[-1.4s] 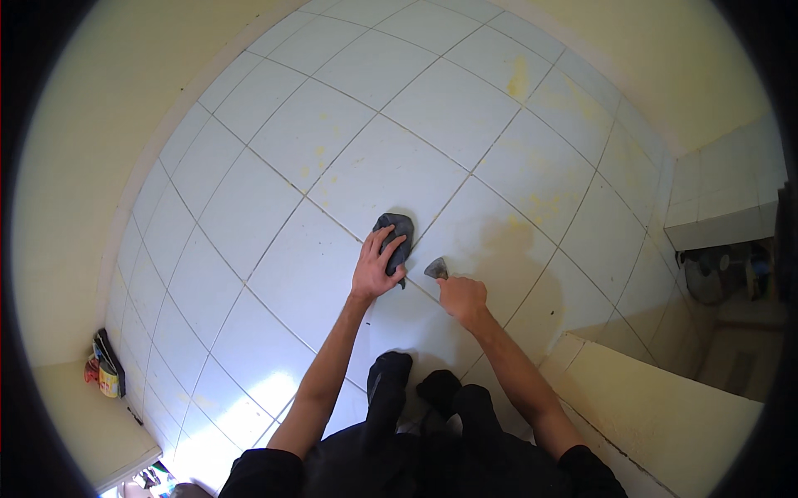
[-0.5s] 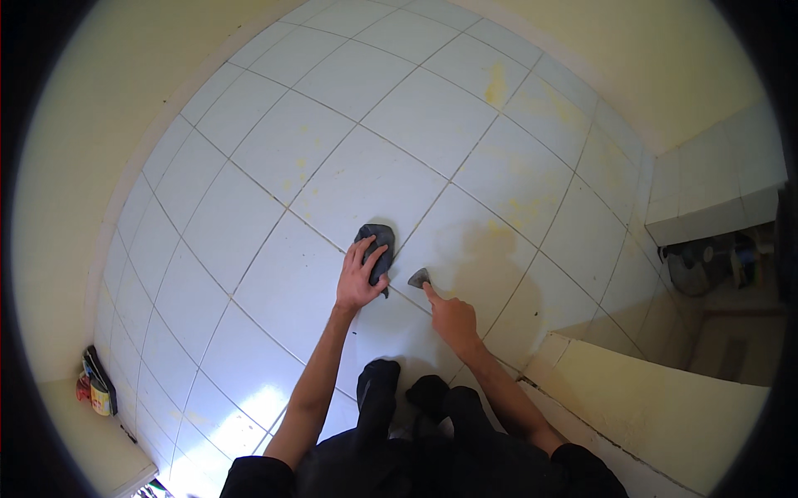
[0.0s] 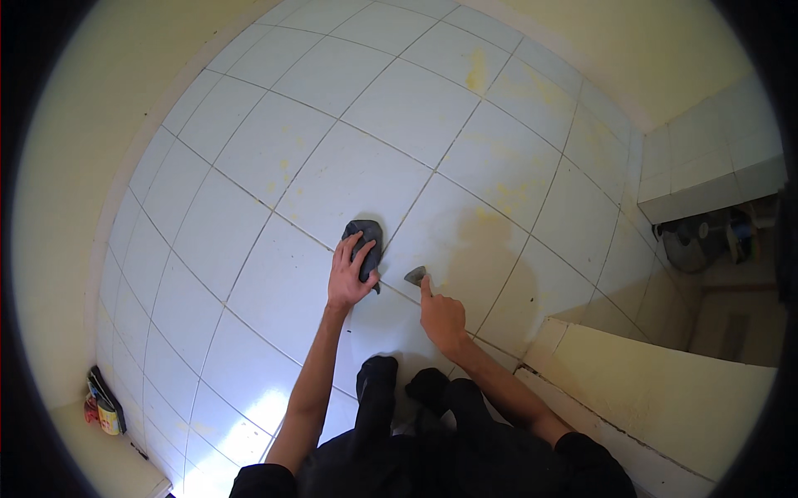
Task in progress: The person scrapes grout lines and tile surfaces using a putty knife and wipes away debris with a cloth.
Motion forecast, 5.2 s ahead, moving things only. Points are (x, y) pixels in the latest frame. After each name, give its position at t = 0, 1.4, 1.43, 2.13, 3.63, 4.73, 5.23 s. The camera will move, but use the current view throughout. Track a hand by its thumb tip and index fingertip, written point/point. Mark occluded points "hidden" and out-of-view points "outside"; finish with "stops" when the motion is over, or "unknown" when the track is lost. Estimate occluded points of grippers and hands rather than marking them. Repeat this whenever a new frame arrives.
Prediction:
metal putty knife: (423, 285) (420, 288) (419, 288) (417, 281) (446, 254) (464, 245) (464, 248)
right hand: (428, 305)/(430, 280) (419, 315)/(433, 285) (421, 314)/(433, 283) (434, 310)/(432, 292) (452, 284)/(456, 272) (467, 274)/(472, 263) (466, 277)/(469, 262)

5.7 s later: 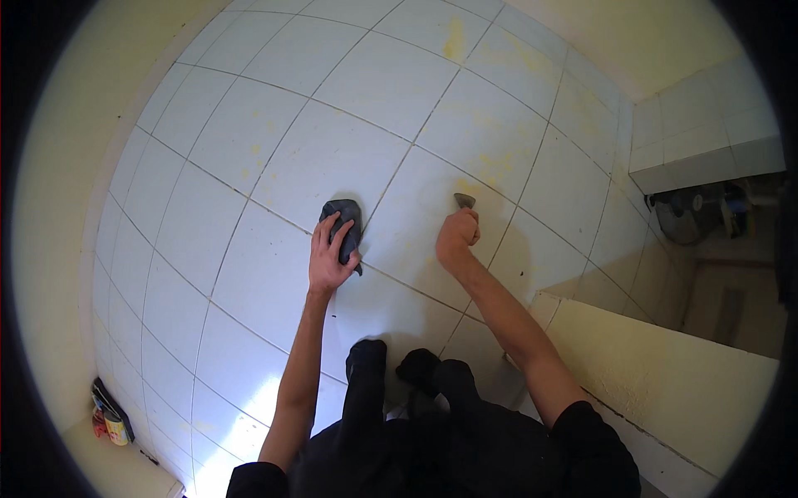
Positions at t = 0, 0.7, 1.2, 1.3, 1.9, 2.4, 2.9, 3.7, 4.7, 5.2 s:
metal putty knife: (465, 208) (456, 208) (468, 203) (465, 204) (466, 199) (474, 196) (454, 208) (465, 198) (474, 193) (480, 216)
right hand: (463, 238)/(469, 224) (453, 230)/(458, 220) (466, 225)/(469, 217) (460, 229)/(464, 220) (457, 220)/(459, 215) (470, 212)/(474, 207) (454, 223)/(460, 214) (464, 216)/(468, 208) (465, 212)/(467, 205) (478, 224)/(482, 227)

